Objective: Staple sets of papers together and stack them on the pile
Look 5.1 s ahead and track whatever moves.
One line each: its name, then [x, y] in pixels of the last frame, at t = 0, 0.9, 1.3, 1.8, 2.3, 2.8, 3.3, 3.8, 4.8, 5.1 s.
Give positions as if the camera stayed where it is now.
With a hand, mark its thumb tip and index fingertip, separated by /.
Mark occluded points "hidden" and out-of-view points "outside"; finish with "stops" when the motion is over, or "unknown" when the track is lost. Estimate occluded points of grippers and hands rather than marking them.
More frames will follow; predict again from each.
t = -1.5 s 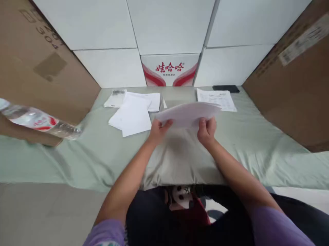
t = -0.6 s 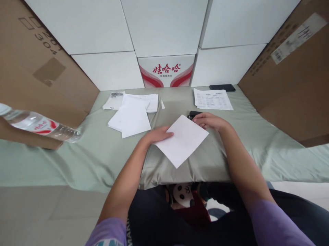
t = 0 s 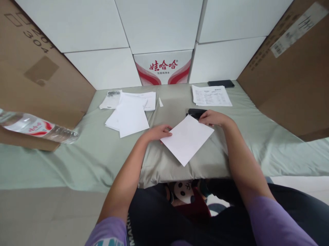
right hand: [199, 124]/[200, 125] [189, 102]/[188, 105] [190, 102]/[191, 104] [191, 101]/[191, 103] [190, 101]/[191, 104] [191, 103]/[191, 104] [189, 103]/[189, 104] [189, 103]/[188, 102] [187, 101]/[187, 104] [191, 96]/[189, 99]

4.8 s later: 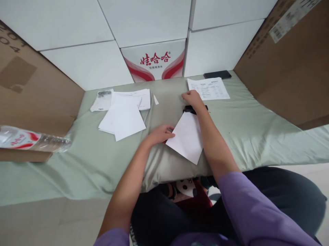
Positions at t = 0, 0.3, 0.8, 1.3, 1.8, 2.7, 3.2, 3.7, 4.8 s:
set of white papers: [187, 137] [186, 137] [173, 140] [176, 140] [170, 137] [156, 101] [166, 96] [214, 85] hidden
black stapler: [195, 109] [192, 110] [192, 110] [189, 111] stops
left hand: [176, 136]/[176, 133] [174, 136]/[173, 136] [158, 133]/[157, 133] [160, 135]/[161, 134] [155, 133]/[155, 132] [143, 114]/[142, 114] [155, 115]/[152, 115] [164, 119]/[161, 120] [164, 121]/[163, 123]
right hand: [183, 96]/[183, 100] [187, 91]/[185, 94] [180, 101]/[181, 104] [177, 104]/[183, 108] [178, 104]/[182, 108] [168, 99]/[168, 102] [175, 95]/[171, 92] [222, 92]/[220, 89] unknown

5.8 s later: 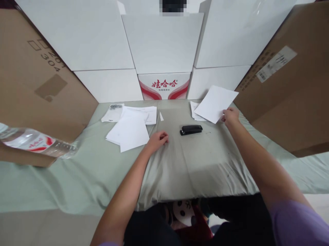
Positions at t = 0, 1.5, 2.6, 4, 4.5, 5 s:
set of white papers: [215, 104] [208, 111] [210, 113] stops
set of printed papers: [134, 133] [134, 133] [133, 123] [171, 127] [175, 125] [175, 125]
left hand: [168, 137]/[168, 139] [168, 138]/[168, 139] [142, 133]/[136, 129] [145, 133]/[138, 128] [145, 134]/[140, 131] [142, 134]/[141, 134]
right hand: [224, 110]/[224, 108] [210, 119]/[208, 117] [165, 136]/[161, 136] [179, 126]/[175, 128] [183, 125]/[179, 124] [183, 125]/[179, 126]

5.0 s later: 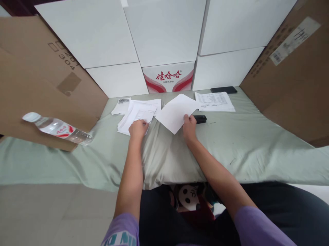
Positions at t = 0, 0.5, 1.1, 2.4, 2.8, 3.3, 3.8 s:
set of printed papers: [177, 113] [174, 114] [168, 120] [172, 109] [166, 115] [159, 105] [175, 122]
left hand: [148, 124]/[147, 125] [135, 116]/[133, 111] [144, 116]/[146, 115] [158, 115]/[157, 123] [160, 117]/[160, 114] [151, 112]/[152, 108] [163, 122]/[163, 118]
right hand: [186, 114]/[182, 115] [184, 115]/[180, 116] [175, 118]/[172, 121] [181, 112]/[177, 111] [174, 118]/[172, 120] [173, 116]/[172, 117] [191, 125]/[188, 123]

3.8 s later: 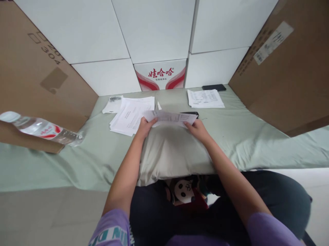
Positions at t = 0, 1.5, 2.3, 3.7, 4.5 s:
set of printed papers: [170, 118] [178, 134] [167, 125] [179, 120] [176, 128]
left hand: [158, 118]/[157, 115] [163, 123]/[162, 124] [152, 116]/[155, 114] [170, 123]/[169, 120] [159, 116]/[159, 116]
right hand: [185, 121]/[182, 119] [184, 128]/[181, 130] [185, 143]/[179, 125] [192, 125]/[189, 124] [191, 133]/[186, 128]

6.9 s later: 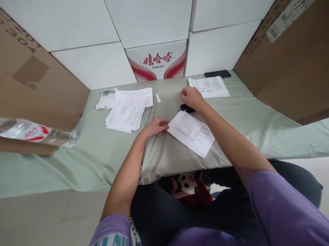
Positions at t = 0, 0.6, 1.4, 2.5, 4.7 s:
set of printed papers: [191, 134] [187, 134] [187, 134] [188, 133] [209, 84]
left hand: [171, 128]/[173, 125] [170, 128]/[172, 125] [170, 128]/[173, 125] [169, 128]/[170, 125] [158, 119]/[156, 118]
right hand: [181, 95]/[180, 97] [176, 92]/[177, 94] [176, 96]/[174, 96] [212, 85]/[204, 89] [226, 89]/[223, 89]

